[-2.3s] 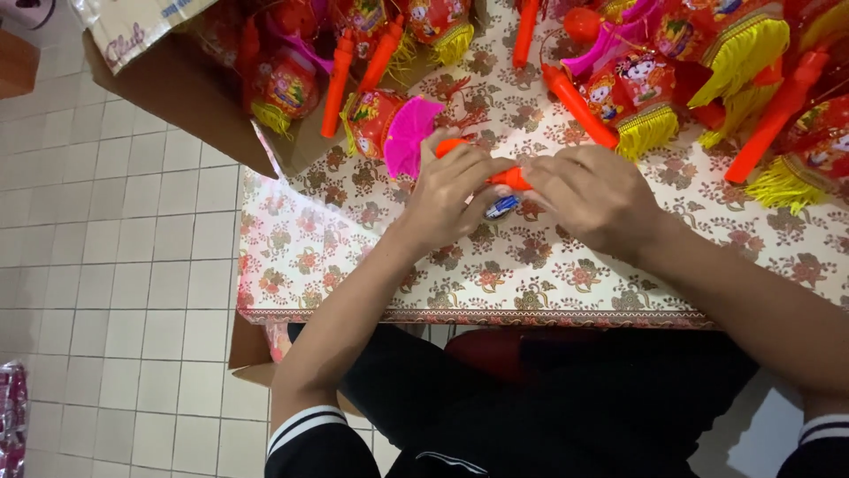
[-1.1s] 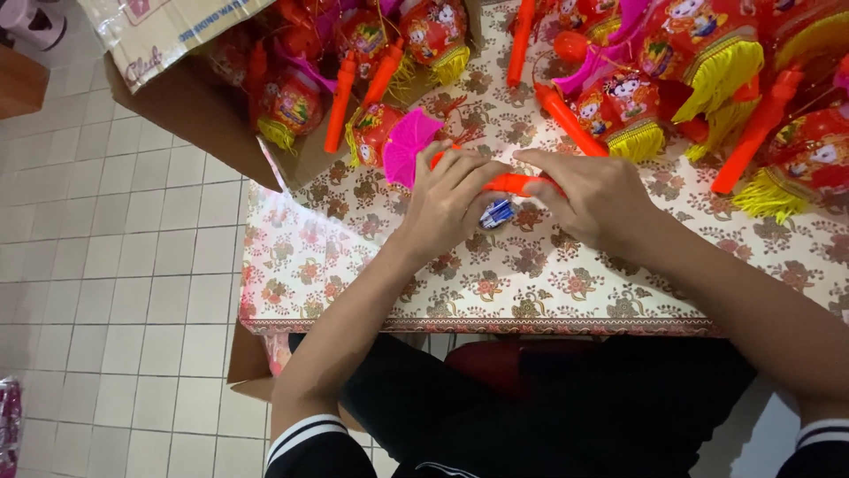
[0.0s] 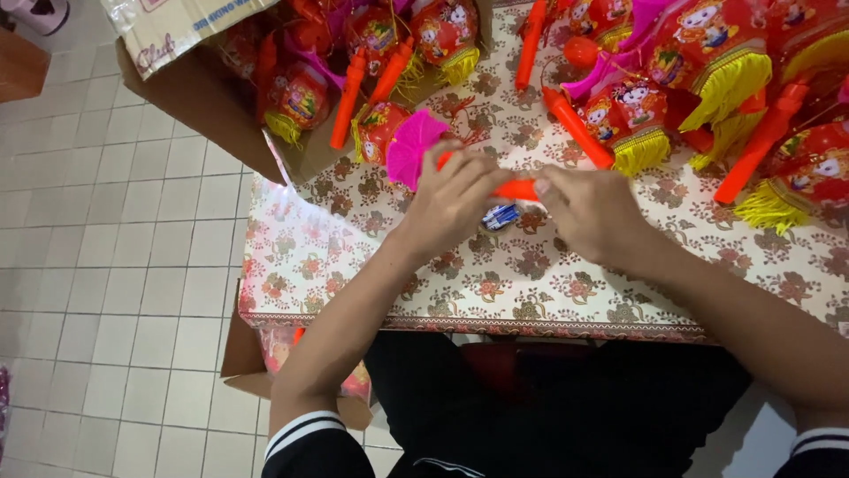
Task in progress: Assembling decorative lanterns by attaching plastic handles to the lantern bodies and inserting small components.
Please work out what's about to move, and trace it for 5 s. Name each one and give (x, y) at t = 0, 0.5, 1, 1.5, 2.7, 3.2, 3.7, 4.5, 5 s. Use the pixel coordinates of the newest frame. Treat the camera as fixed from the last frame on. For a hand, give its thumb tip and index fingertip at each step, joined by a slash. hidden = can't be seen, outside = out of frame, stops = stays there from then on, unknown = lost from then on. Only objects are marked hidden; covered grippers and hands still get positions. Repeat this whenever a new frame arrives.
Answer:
red lantern with pink roof and yellow fringe: (394, 139) (394, 139) (428, 144) (442, 128) (490, 156) (476, 149) (486, 153) (486, 153) (502, 149)
orange plastic lantern handle: (507, 186) (512, 203) (542, 166) (550, 150) (523, 94) (523, 94) (523, 94) (523, 94) hidden
left hand: (514, 198)/(513, 174) (515, 214)/(513, 189) (405, 133)/(415, 95) (456, 172)/(425, 96) (505, 217)/(460, 129) (491, 196)/(442, 114) (502, 206)/(454, 116) (510, 209)/(448, 131) (499, 189)/(469, 115)
right hand: (534, 186)/(533, 191) (527, 210)/(516, 219) (558, 159)/(534, 171) (545, 163)/(538, 138) (548, 180)/(562, 126) (526, 187)/(539, 187) (540, 200)/(533, 170) (517, 218)/(513, 205) (540, 199)/(546, 144)

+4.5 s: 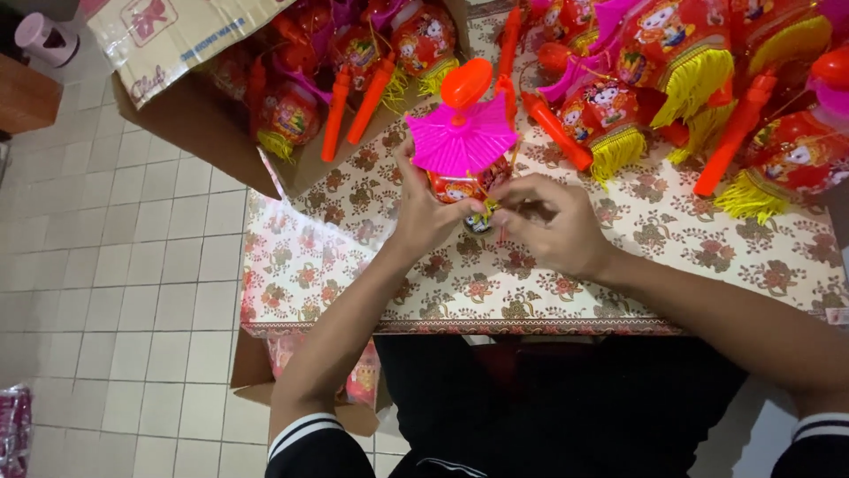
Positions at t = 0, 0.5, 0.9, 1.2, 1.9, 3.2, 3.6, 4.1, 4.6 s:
red lantern with pink roof and yellow fringe: (463, 159) (478, 155) (495, 157) (495, 157) (467, 143) (456, 191) (433, 169) (426, 153) (440, 150)
left hand: (492, 212)/(429, 140) (479, 193)/(449, 124) (482, 200)/(467, 134) (485, 201)/(467, 136) (476, 187)/(427, 122) (423, 219)/(431, 154) (411, 211)/(413, 145) (405, 199)/(382, 128) (437, 204)/(410, 140)
right hand: (497, 220)/(492, 208) (517, 201)/(521, 148) (544, 154)/(521, 140) (540, 154)/(543, 150) (514, 206)/(516, 202) (502, 220)/(499, 220) (499, 220)/(492, 201) (493, 239)/(485, 245) (510, 206)/(498, 201)

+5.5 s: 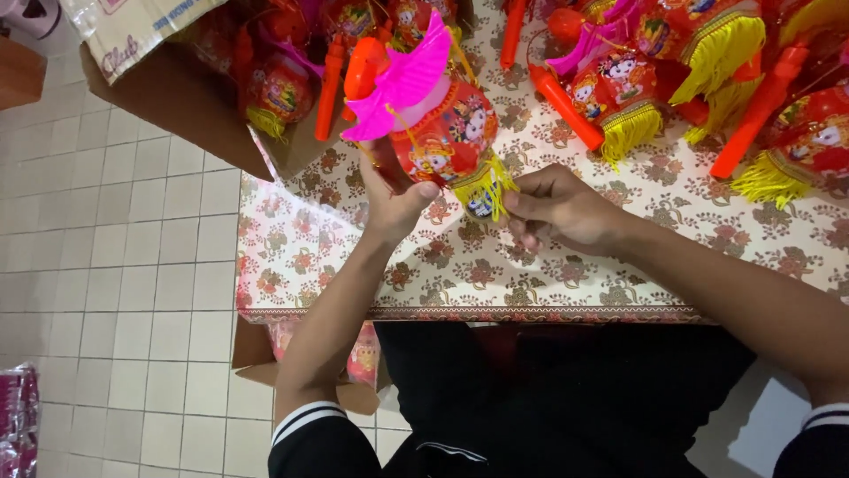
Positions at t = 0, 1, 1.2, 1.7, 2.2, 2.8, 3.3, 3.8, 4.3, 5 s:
red lantern with pink roof and yellow fringe: (438, 126) (466, 147) (431, 125) (470, 143) (451, 142) (427, 131) (431, 124) (440, 128) (450, 216) (801, 173)
orange plastic lantern handle: hidden hidden hidden hidden hidden hidden hidden hidden (495, 137) (846, 131)
left hand: (439, 186)/(395, 112) (477, 216)/(444, 137) (465, 190)/(421, 117) (484, 211)/(459, 139) (457, 207)/(443, 124) (460, 221)/(442, 124) (429, 190)/(410, 101) (431, 196)/(401, 95) (388, 218)/(399, 158) (649, 183)/(647, 89)
right hand: (505, 201)/(502, 224) (511, 208)/(495, 200) (502, 224)/(498, 231) (505, 217)/(490, 203) (515, 192)/(501, 151) (501, 216)/(487, 215) (501, 200)/(493, 222) (506, 195)/(500, 227) (500, 206)/(530, 119) outside/(776, 180)

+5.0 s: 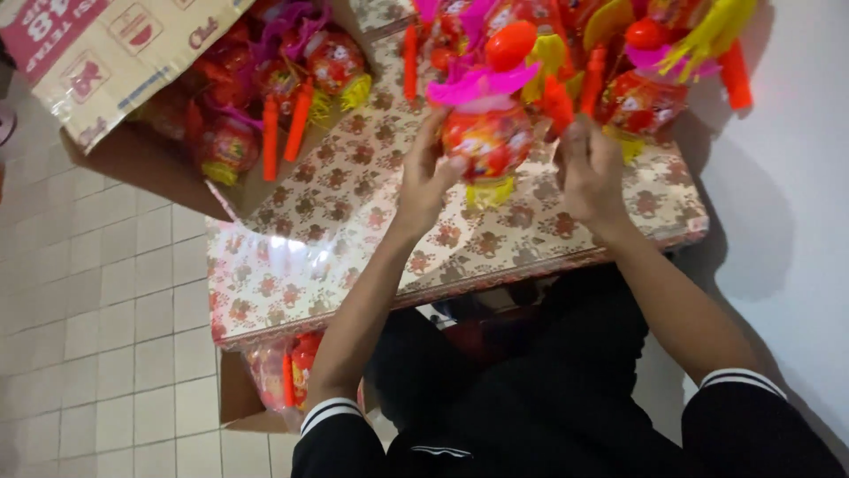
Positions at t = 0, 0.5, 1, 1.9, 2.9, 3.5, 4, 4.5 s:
red lantern with pink roof and yellow fringe: (486, 130) (572, 50) (554, 50) (534, 94) (431, 148) stops
orange plastic lantern handle: (560, 106) (604, 36) (585, 34) (562, 107) (475, 172) stops
red lantern with pink roof and yellow fringe: (281, 85) (281, 85) (281, 85) (281, 85) (281, 85) (281, 85) (226, 132) (253, 150)
orange plastic lantern handle: (299, 122) (299, 122) (299, 122) (299, 122) (299, 122) (231, 126) (180, 139) (143, 157)
left hand: (467, 165)/(450, 106) (571, 73)/(520, 31) (568, 82)/(512, 38) (544, 111)/(507, 75) (329, 127)/(311, 111) (282, 149)/(282, 156) (224, 149)/(235, 145) (185, 164)/(197, 124)
right hand: (578, 124)/(551, 146) (588, 63)/(624, 10) (569, 66)/(601, 14) (566, 100)/(570, 75) (389, 157)/(399, 146) (365, 154)/(365, 140) (361, 174)/(339, 134) (356, 175)/(353, 152)

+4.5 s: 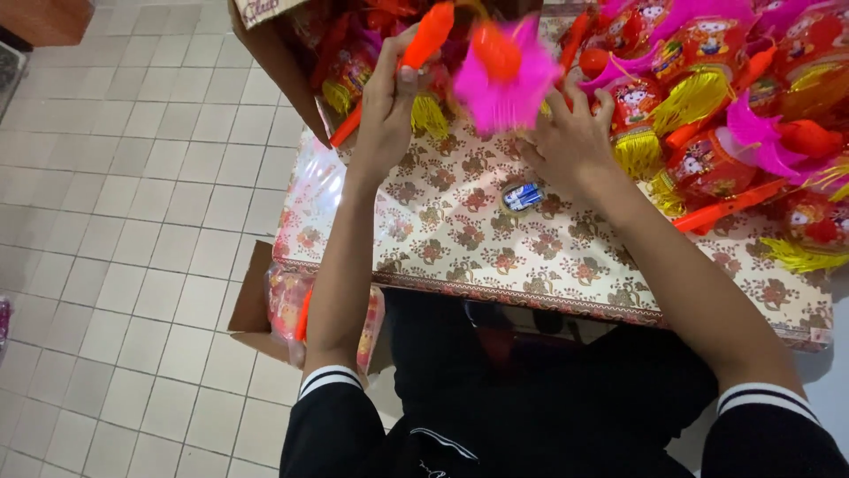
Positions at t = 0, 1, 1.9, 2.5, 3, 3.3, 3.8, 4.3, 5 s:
red lantern with pink roof and yellow fringe: (507, 80) (522, 137) (526, 140) (540, 117) (509, 93) (526, 127) (569, 120) (560, 115) (540, 132)
orange plastic lantern handle: (423, 42) (360, 94) (389, 170) (389, 170) (389, 170) (389, 170) (389, 170) (404, 156) (467, 116)
left hand: (409, 66)/(429, 29) (362, 111)/(370, 116) (446, 174)/(429, 115) (520, 165)/(508, 89) (495, 144)/(465, 62) (495, 173)/(489, 84) (505, 177)/(504, 88) (431, 165)/(440, 161) (478, 135)/(484, 89)
right hand: (518, 144)/(523, 120) (516, 184)/(534, 86) (516, 177)/(521, 102) (540, 164)/(551, 114) (545, 167)/(553, 172) (578, 149)/(602, 89) (602, 124)/(617, 88) (571, 135)/(605, 93) (529, 172)/(565, 115)

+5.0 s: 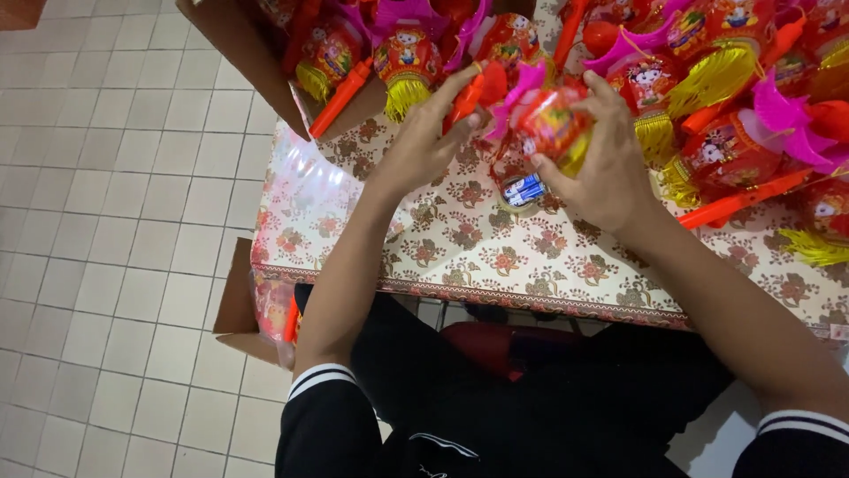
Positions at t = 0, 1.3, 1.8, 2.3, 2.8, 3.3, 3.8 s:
red lantern with pink roof and yellow fringe: (548, 119) (589, 123) (584, 121) (587, 120) (585, 120) (580, 119) (587, 114)
orange plastic lantern handle: (464, 104) (516, 156) (509, 157) (512, 153) (510, 154) (507, 155) (494, 150)
left hand: (476, 123)/(482, 70) (527, 172)/(515, 140) (519, 167)/(508, 142) (518, 170)/(510, 138) (519, 170)/(512, 134) (517, 167)/(506, 145) (514, 176)/(485, 174)
right hand: (534, 164)/(575, 99) (535, 146)/(544, 139) (534, 142)/(535, 140) (526, 148)/(540, 134) (524, 145)/(539, 133) (525, 145)/(533, 136) (529, 135)/(541, 119)

